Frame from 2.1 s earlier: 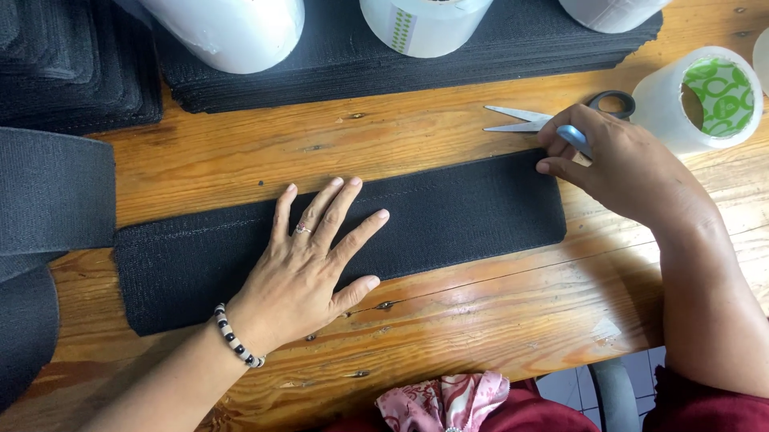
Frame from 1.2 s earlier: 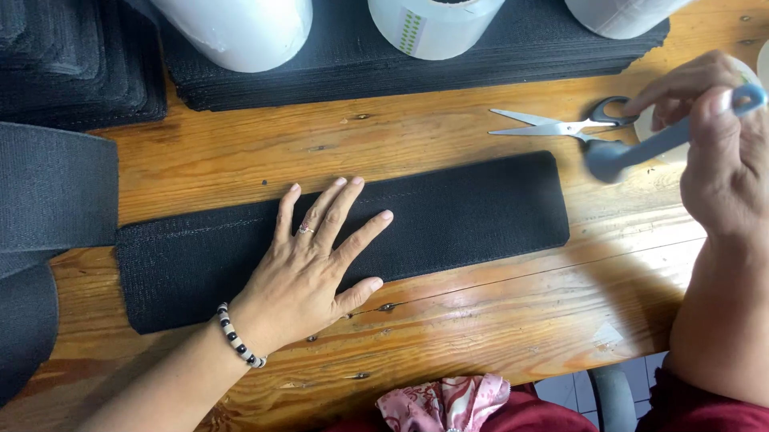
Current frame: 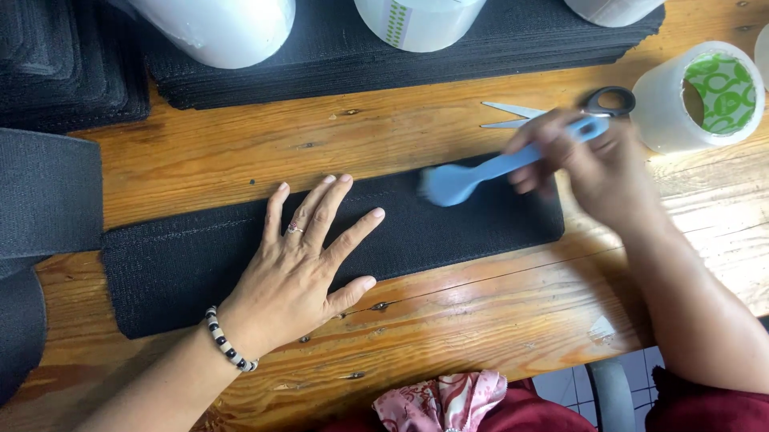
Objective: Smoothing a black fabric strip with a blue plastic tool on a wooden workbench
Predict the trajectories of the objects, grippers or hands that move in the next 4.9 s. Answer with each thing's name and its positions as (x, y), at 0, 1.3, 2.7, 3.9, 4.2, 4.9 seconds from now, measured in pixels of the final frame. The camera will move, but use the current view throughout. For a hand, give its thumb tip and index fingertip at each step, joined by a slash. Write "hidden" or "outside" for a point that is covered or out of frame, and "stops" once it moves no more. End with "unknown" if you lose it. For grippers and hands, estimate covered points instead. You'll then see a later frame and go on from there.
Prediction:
blue plastic brush: (511, 161) (567, 165) (478, 205) (518, 147) (585, 117) (530, 149)
right hand: (539, 127)/(514, 150) (585, 121)/(571, 153) (503, 191)/(475, 200) (544, 117)/(524, 134) (617, 65)/(585, 102) (551, 118)/(526, 143)

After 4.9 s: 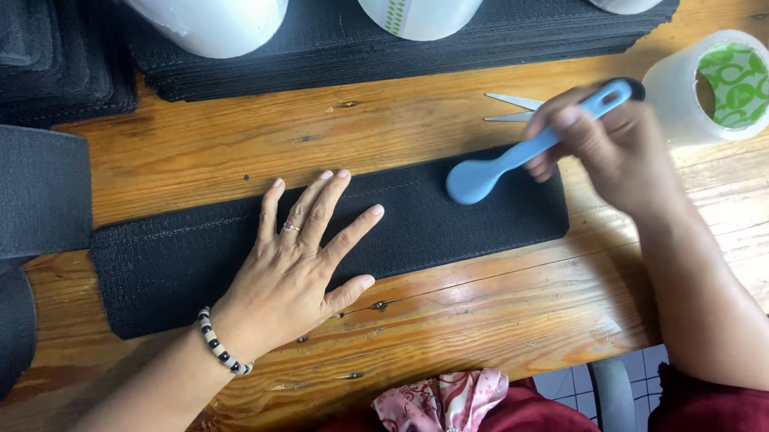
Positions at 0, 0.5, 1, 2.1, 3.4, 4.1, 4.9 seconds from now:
blue plastic brush: (535, 145) (518, 138) (492, 158) (518, 196) (573, 122) (615, 103) (572, 192)
right hand: (558, 114)/(530, 139) (551, 119)/(516, 129) (523, 142)/(490, 153) (525, 161)/(509, 188) (608, 70)/(577, 105) (657, 40)/(622, 88) (567, 157)/(561, 188)

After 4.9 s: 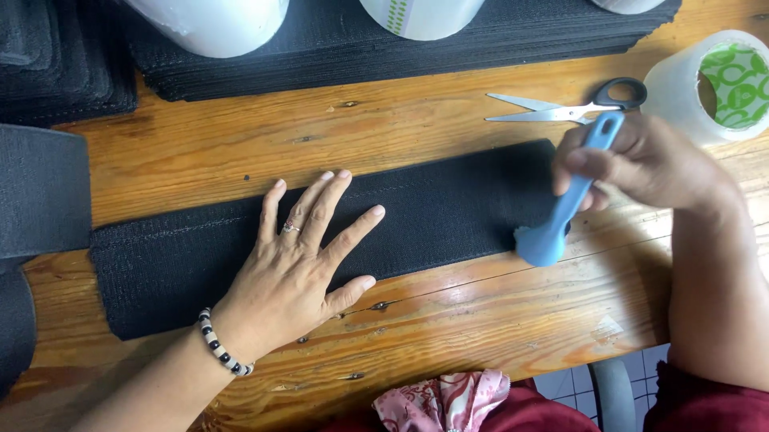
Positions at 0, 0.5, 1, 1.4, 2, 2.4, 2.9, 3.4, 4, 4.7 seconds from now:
blue plastic brush: (573, 194) (603, 132) (565, 138) (539, 151) (537, 130) (507, 146) (524, 126) (549, 135) (547, 122) (501, 183)
left hand: (373, 281)/(381, 209) (377, 279)/(383, 208) (395, 271)/(403, 200) (399, 270)/(408, 201) (399, 272)/(399, 195) (393, 275)/(398, 200) stops
right hand: (569, 159)/(562, 190) (637, 82)/(599, 119) (590, 103)/(563, 127) (564, 117)/(534, 142) (569, 99)/(534, 124) (533, 120)/(502, 144) (554, 93)/(523, 116) (579, 100)/(550, 119) (578, 96)/(552, 117) (516, 154)/(491, 178)

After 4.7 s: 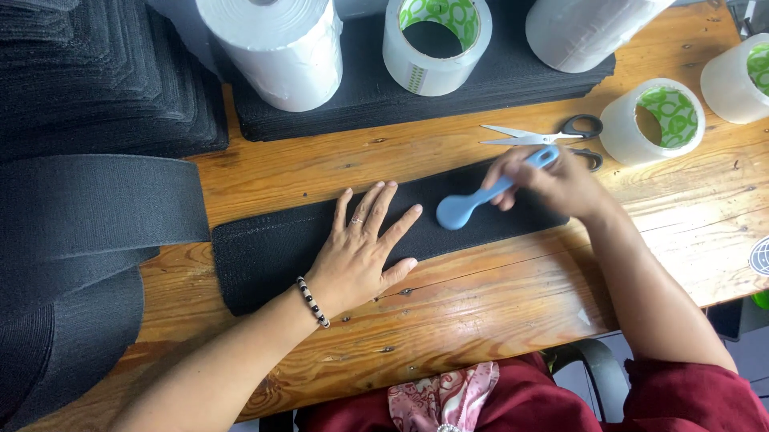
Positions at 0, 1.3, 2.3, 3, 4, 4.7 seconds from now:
blue plastic brush: (495, 190) (519, 205) (477, 174) (522, 140) (489, 171) (514, 161)
right hand: (504, 168)/(488, 187) (524, 183)/(511, 203) (491, 161)/(471, 170) (537, 122)/(517, 130) (502, 151)/(483, 164) (531, 135)/(519, 157)

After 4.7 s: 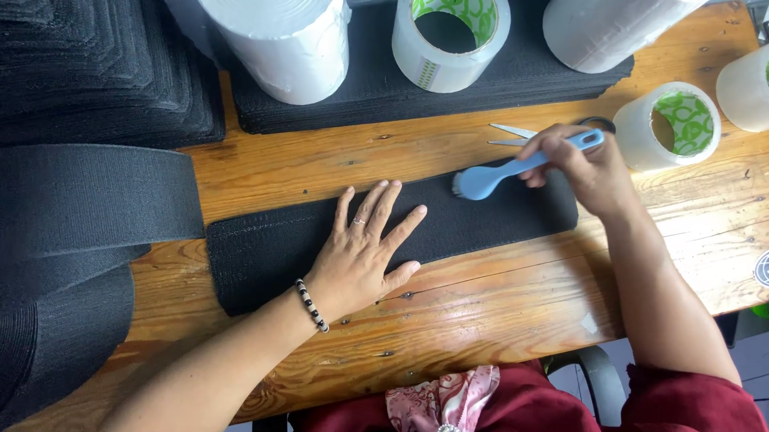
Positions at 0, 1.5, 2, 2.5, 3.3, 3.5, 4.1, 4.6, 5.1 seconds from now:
blue plastic brush: (525, 164) (517, 222) (515, 173) (499, 162) (483, 170) (463, 173) (476, 174) (465, 180) (450, 184)
black fabric strip: (393, 232) (393, 232) (393, 232) (413, 229) (408, 227) stops
left hand: (417, 267)/(425, 208) (416, 267)/(426, 209) (424, 262)/(433, 207) (436, 258)/(444, 203) (385, 273)/(371, 202) (386, 274)/(375, 207) (385, 272)/(385, 215) stops
right hand: (545, 138)/(530, 160) (520, 202)/(509, 224) (527, 153)/(506, 163) (519, 143)/(495, 151) (500, 153)/(478, 163) (477, 154)/(457, 164) (488, 154)/(476, 165) (476, 163)/(460, 173) (462, 171)/(445, 181)

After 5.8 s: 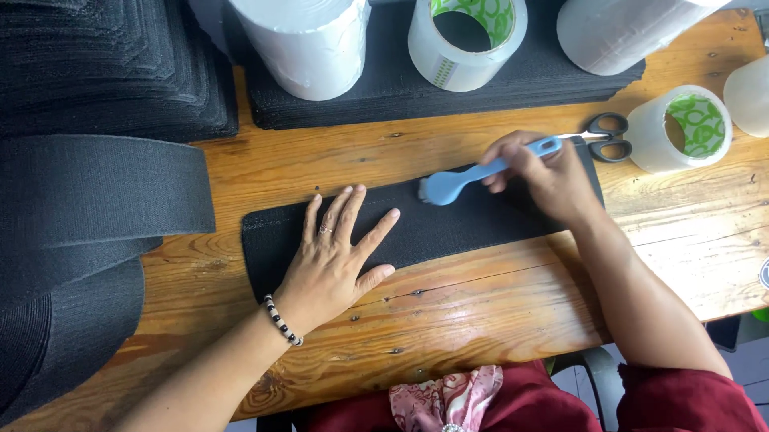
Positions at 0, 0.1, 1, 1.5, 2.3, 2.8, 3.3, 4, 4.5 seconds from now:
blue plastic brush: (489, 169) (497, 164) (522, 190) (671, 171) (571, 144) (524, 156) (509, 159) (476, 171) (469, 168)
black fabric strip: (423, 221) (423, 221) (424, 220) (424, 220) (433, 220) (462, 206) stops
black-handled scissors: (577, 134) (577, 134) (577, 134) (578, 135) (567, 119) stops
left hand: (393, 268)/(398, 213) (393, 268)/(398, 213) (392, 269)/(396, 213) (392, 267)/(396, 212) (398, 268)/(405, 212) (429, 254)/(429, 193) (385, 260)/(380, 192) stops
right hand: (503, 147)/(485, 158) (514, 139)/(495, 153) (532, 159)/(514, 196) (600, 158)/(614, 135) (622, 98)/(565, 129) (530, 140)/(523, 147) (519, 142)/(501, 155) (485, 158)/(467, 167) (479, 161)/(462, 162)

